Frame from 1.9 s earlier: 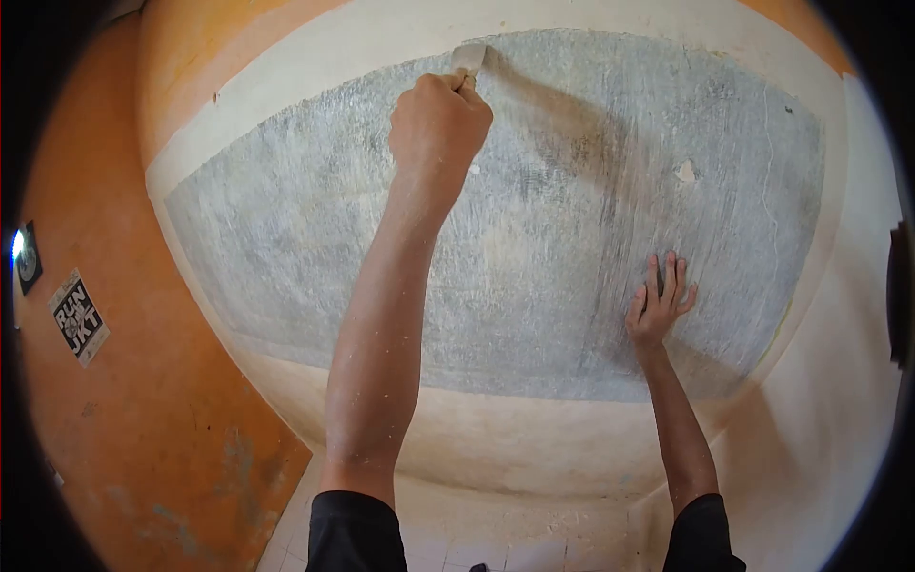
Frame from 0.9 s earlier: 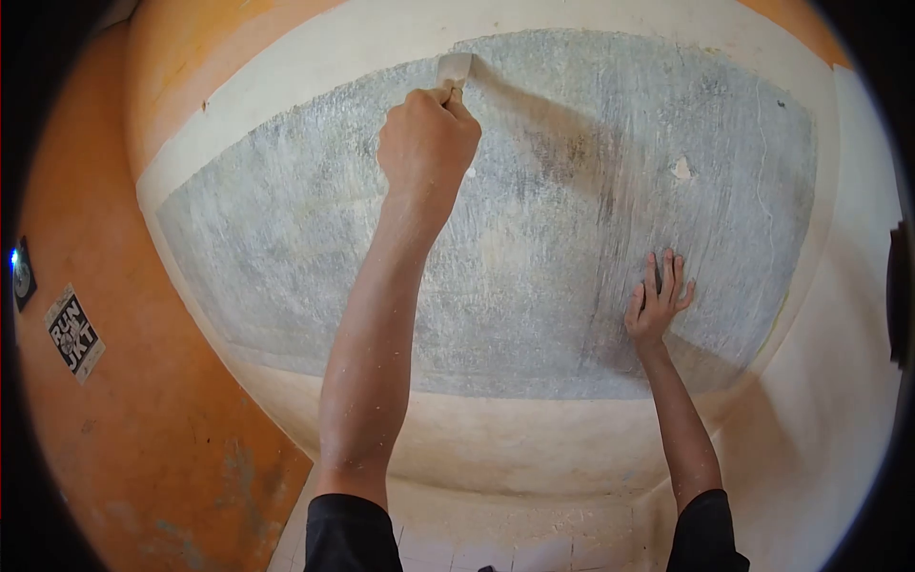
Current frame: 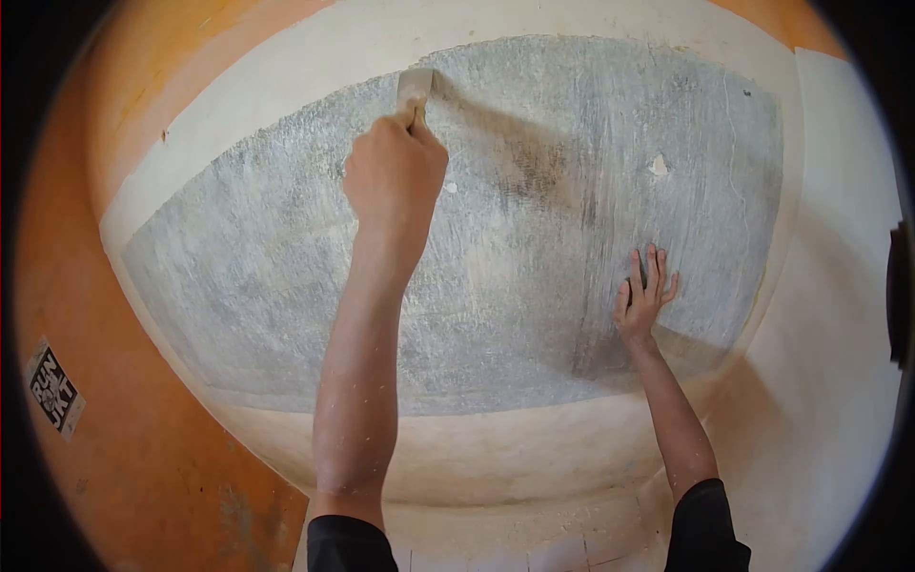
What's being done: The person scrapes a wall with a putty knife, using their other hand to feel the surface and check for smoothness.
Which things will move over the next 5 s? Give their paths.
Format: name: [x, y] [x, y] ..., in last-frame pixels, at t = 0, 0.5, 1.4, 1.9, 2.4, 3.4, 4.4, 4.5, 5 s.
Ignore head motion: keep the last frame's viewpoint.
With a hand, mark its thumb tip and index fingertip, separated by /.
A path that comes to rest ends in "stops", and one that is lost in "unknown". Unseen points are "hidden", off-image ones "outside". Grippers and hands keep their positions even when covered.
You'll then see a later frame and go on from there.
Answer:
metal putty knife with green handle: [413, 99] [430, 208] [528, 203] [431, 81] [403, 96] [420, 98] [459, 77] [463, 79] [486, 78]
left hand: [420, 125]/[412, 124] [443, 248]/[428, 215] [370, 406]/[362, 397] [343, 381]/[314, 364] [352, 386]/[318, 367] unknown
right hand: [627, 282]/[635, 253] [571, 305]/[576, 277] [532, 253]/[529, 210] [436, 114]/[447, 100] [410, 127]/[421, 128] [417, 118]/[432, 113] [457, 100]/[477, 94] [457, 100]/[477, 95] [479, 97]/[494, 96]

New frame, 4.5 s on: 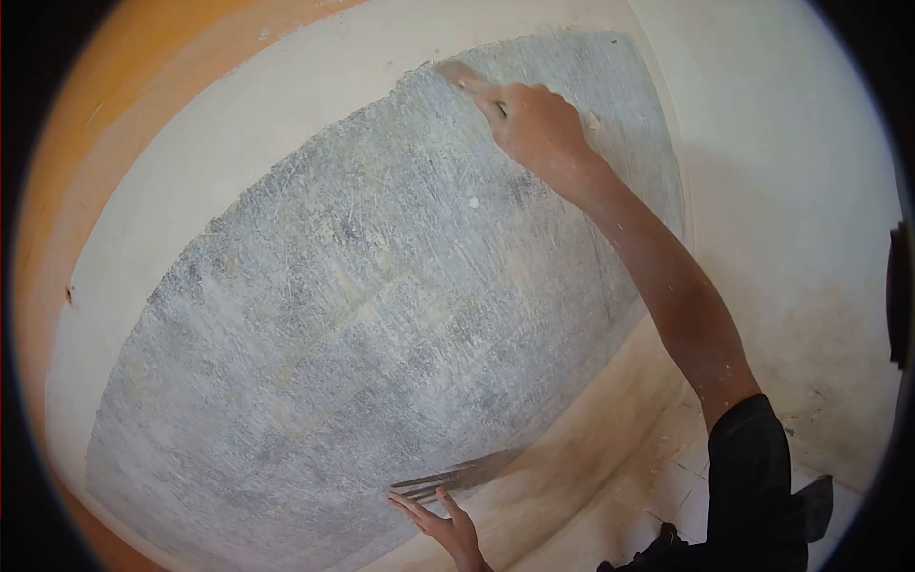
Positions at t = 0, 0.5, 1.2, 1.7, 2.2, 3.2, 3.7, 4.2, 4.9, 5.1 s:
metal putty knife with green handle: [473, 84] [491, 80] [509, 84] [463, 71] [437, 93] [438, 105] [433, 108] [441, 113] [432, 96] [464, 115]
left hand: [441, 492]/[392, 493] [445, 384]/[416, 357] [444, 370]/[422, 341] stops
right hand: [481, 103]/[484, 99] [498, 96]/[496, 97] [513, 95]/[506, 99] [490, 102]/[478, 103] [457, 119]/[446, 116] [445, 119]/[440, 118] [453, 138]/[445, 134] [443, 126]/[443, 127] [441, 121]/[435, 113] [467, 133]/[461, 122]

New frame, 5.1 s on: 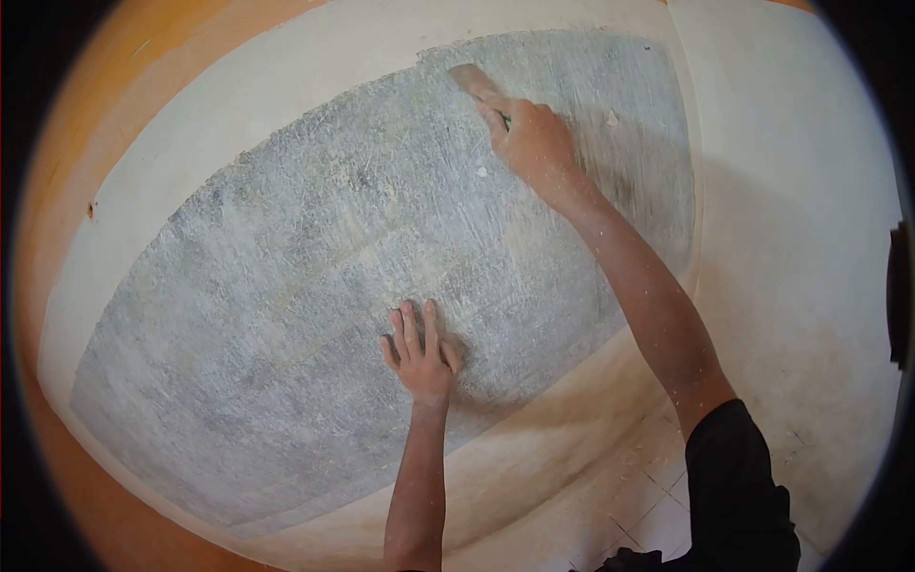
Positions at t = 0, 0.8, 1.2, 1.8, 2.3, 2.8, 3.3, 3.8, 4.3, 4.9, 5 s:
metal putty knife with green handle: [483, 92] [547, 68] [564, 21] [538, 160] [444, 82] [437, 83] [424, 87] [429, 130] [427, 136] [441, 86] [445, 84]
left hand: [433, 341]/[426, 306] [435, 342]/[426, 308] [438, 339]/[422, 309] [475, 389]/[432, 380] unknown
right hand: [482, 108]/[481, 98] [545, 79]/[544, 73] [569, 40]/[563, 31] [548, 188]/[535, 160] [462, 97]/[451, 86] [448, 102]/[445, 86] [434, 104]/[429, 91] [422, 152]/[426, 128] [459, 179]/[448, 139] [536, 354]/[567, 297] [537, 355]/[565, 300]

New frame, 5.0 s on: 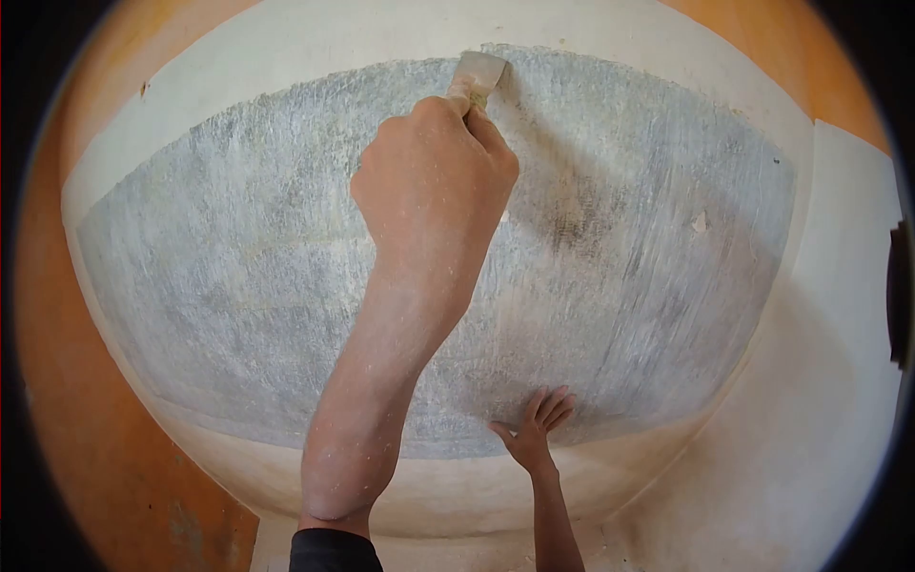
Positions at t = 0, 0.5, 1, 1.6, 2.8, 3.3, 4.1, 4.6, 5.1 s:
metal putty knife with green handle: [472, 89] [482, 87] [468, 95] [451, 96] [471, 81] [467, 81] [449, 87] [430, 90] [414, 100]
left hand: [466, 116]/[458, 122] [476, 115]/[463, 111] [469, 127]/[444, 117] [458, 123]/[436, 113] [477, 110]/[453, 101] [471, 108]/[450, 99] [447, 122]/[429, 112] [426, 124]/[417, 115] [413, 129]/[409, 119]
right hand: [489, 424]/[546, 389] [512, 436]/[549, 394] unknown

